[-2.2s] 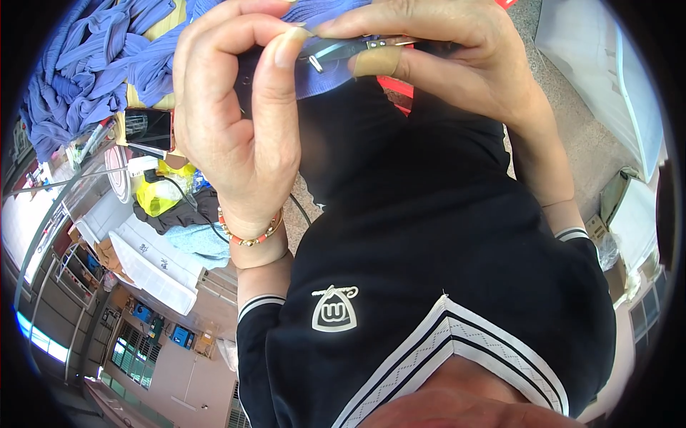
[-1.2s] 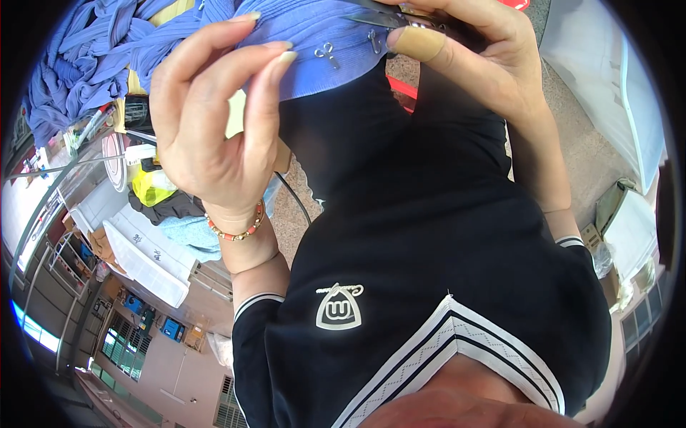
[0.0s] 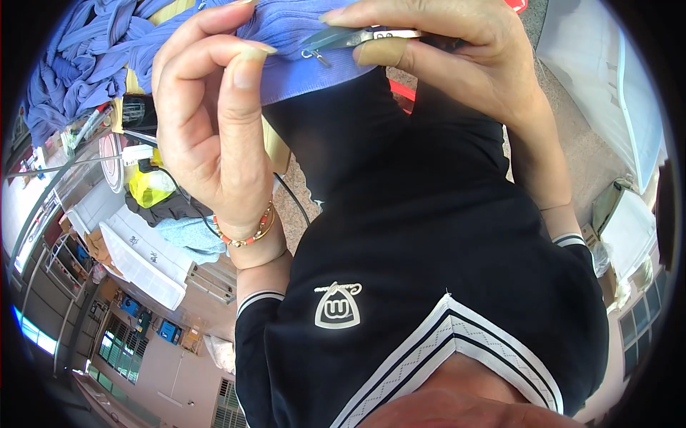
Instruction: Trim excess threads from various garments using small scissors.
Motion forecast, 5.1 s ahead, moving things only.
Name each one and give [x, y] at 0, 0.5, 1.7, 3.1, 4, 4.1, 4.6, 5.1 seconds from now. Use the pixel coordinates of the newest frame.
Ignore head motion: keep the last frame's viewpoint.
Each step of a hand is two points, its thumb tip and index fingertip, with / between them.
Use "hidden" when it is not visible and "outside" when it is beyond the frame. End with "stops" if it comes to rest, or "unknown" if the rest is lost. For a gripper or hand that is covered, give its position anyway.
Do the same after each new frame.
small metal thread snips: [367, 36] [377, 36] [361, 29] [300, 46] [493, 15] [499, 7] [475, 26] [444, 52]
blue pleated garment with metal hooks: [294, 32] [295, 32] [270, 48] [259, 68] [320, 21] [306, 22] [330, 11] [335, 7]
left hand: [228, 55]/[240, 38] [232, 62]/[247, 50] [174, 79]/[199, 53] [175, 64]/[199, 29] [205, 109]/[198, 92] [205, 127]/[200, 106] [332, 77]/[338, 44] [324, 60]/[333, 38]
right hand: [375, 62]/[338, 10] [385, 66]/[347, 4] [374, 61]/[332, 3] [313, 71]/[286, 23] [477, 47]/[503, 28] [468, 26]/[491, 9] [433, 24]/outside [428, 89]/[414, 19]

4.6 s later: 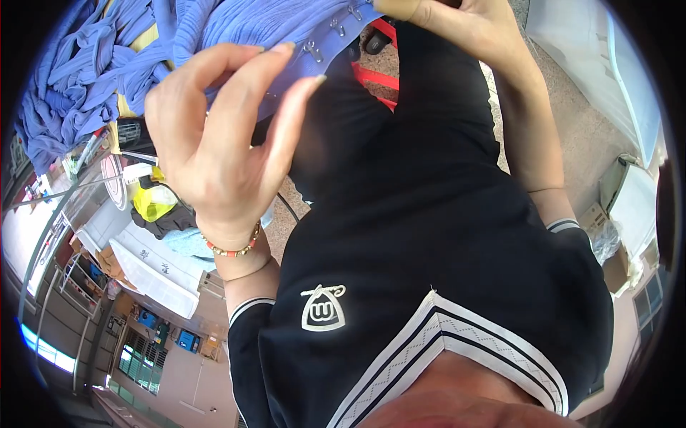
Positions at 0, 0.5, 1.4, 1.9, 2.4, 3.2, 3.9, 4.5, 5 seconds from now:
small metal thread snips: [422, 6] [388, 41] [353, 14] [338, 52] [310, 69] [301, 72] [355, 28] hidden hidden
blue pleated garment with metal hooks: [273, 24] [271, 21] [273, 19] [257, 49] [254, 62] [256, 81] [255, 77] [270, 33] [273, 43]
left hand: [288, 85]/[280, 55] [278, 70]/[274, 50] [276, 67]/[274, 53] [225, 79]/[219, 67] [209, 72]/[217, 52] [205, 74]/[214, 53] [199, 100]/[182, 77] [266, 71]/[261, 57] [223, 76]/[220, 69]
right hand: [380, 14]/outside [376, 82]/[351, 14] [337, 45]/[299, 1] [341, 80]/[293, 21] [327, 85]/[280, 42] [317, 92]/[272, 53] [346, 56]/[355, 26] [370, 11]/outside [344, 18]/[359, 0]

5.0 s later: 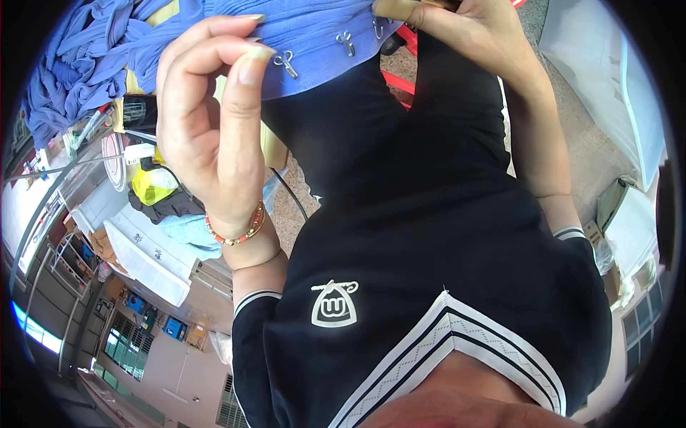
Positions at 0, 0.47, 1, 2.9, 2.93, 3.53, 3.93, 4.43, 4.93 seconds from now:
small metal thread snips: hidden hidden [424, 21] [383, 43] [383, 43] [396, 34] [348, 43] [319, 48] [338, 24]
blue pleated garment with metal hooks: [305, 30] [311, 14] [318, 13] [290, 15] [290, 15] [295, 34] [286, 58] [278, 67] [277, 61]
left hand: [257, 54]/[255, 46] [295, 56]/[295, 41] [296, 55]/[291, 37] [277, 46]/[255, 36] [277, 46]/[255, 35] [231, 58]/[235, 41] [216, 59]/[228, 35] [221, 58]/[234, 31] [199, 66]/[214, 40]
right hand: [380, 14]/outside [379, 12]/outside [395, 57]/[396, 4] [382, 65]/[362, 17] [382, 65]/[361, 18] [398, 68]/[367, 4] [369, 75]/[323, 9] [339, 78]/[308, 24] [356, 55]/outside

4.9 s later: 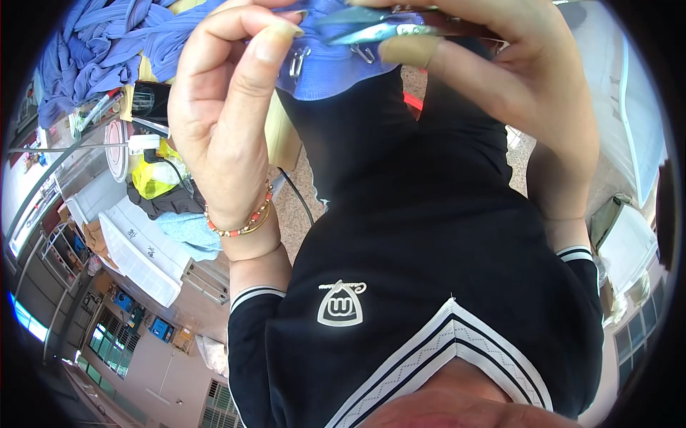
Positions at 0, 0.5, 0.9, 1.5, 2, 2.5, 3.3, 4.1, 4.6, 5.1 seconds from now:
small metal thread snips: [391, 25] [429, 41] [421, 59] [406, 45] [463, 25] [432, 21] [391, 42] [370, 41] [421, 31] [431, 39]
blue pleated garment with metal hooks: [327, 48] [335, 16] outside outside [362, 16] [340, 32] [331, 40] [306, 35] [320, 35] [343, 16]
left hand: [245, 40]/[263, 18] [275, 45]/[271, 25] [303, 12]/outside [325, 33]/[313, 3] [174, 46]/[156, 31] [326, 78]/outside [304, 50]/[286, 30] [223, 39]/[228, 19] [262, 57]/[259, 30] [256, 112]/[272, 60]
right hand: [404, 55]/outside [413, 73]/[402, 14] [414, 85]/[418, 35] [387, 75]/[409, 36] [441, 45]/outside [423, 54]/outside [406, 78]/[383, 15] [382, 62]/[360, 18] [386, 57]/[400, 39] [495, 3]/outside

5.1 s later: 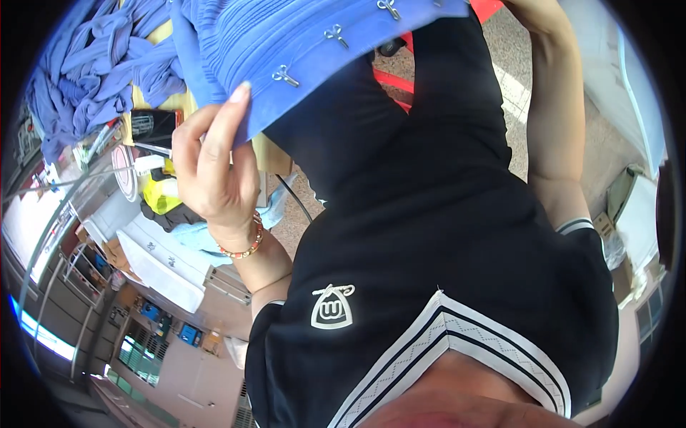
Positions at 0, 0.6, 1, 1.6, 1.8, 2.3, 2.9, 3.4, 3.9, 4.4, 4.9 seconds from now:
small metal thread snips: [386, 33] [401, 40] [410, 45] [430, 20] [424, 21] [418, 31] [361, 31] [382, 2] [378, 19] [374, 35] [380, 36]
blue pleated garment with metal hooks: [289, 32] outside [295, 0] outside outside [320, 2] outside [317, 0] [328, 10] [310, 36] [307, 21]
left hand: [235, 135]/[233, 91] [305, 49]/[292, 14] [270, 31]/[262, 30] [339, 39]/[328, 17] [336, 33]/[327, 20] outside/[296, 1] [303, 51]/[292, 35] [323, 33]/[315, 16] [299, 22]/[300, 11] [299, 9]/outside [272, 10]/outside
right hand: outside [439, 20]/[428, 1] [389, 74]/[381, 52] [393, 32]/[386, 14] [392, 36]/[383, 20] [386, 49]/[382, 35] [331, 53]/[328, 31] [361, 36]/[363, 32] [388, 25]/outside [360, 52]/[339, 13] [363, 53]/[343, 22]

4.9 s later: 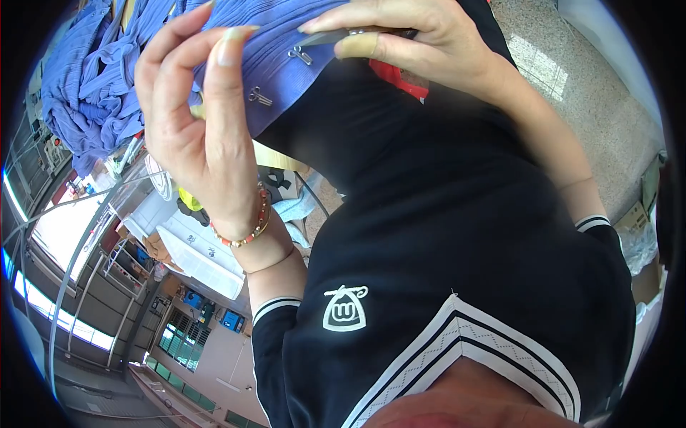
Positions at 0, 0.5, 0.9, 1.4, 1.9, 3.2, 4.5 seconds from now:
small metal thread snips: [352, 35] [364, 29] [362, 33] [349, 46] [360, 43] [352, 46] [312, 50]
blue pleated garment with metal hooks: [273, 37] [256, 34] [259, 35] [253, 44] [264, 50] [259, 73] [217, 84]
left hand: [227, 44]/[231, 26] [273, 81]/[265, 59] [263, 78]/[254, 73] [239, 98]/[250, 92] [256, 120]/[253, 123] [240, 96]/[231, 92] [274, 91]/[254, 81]
right hand: [340, 55]/[306, 31] [364, 65]/[327, 21] [360, 69]/[322, 24] [345, 71]/[302, 28] [360, 85]/[317, 38] [353, 80]/[309, 31] [253, 97]/[219, 80]

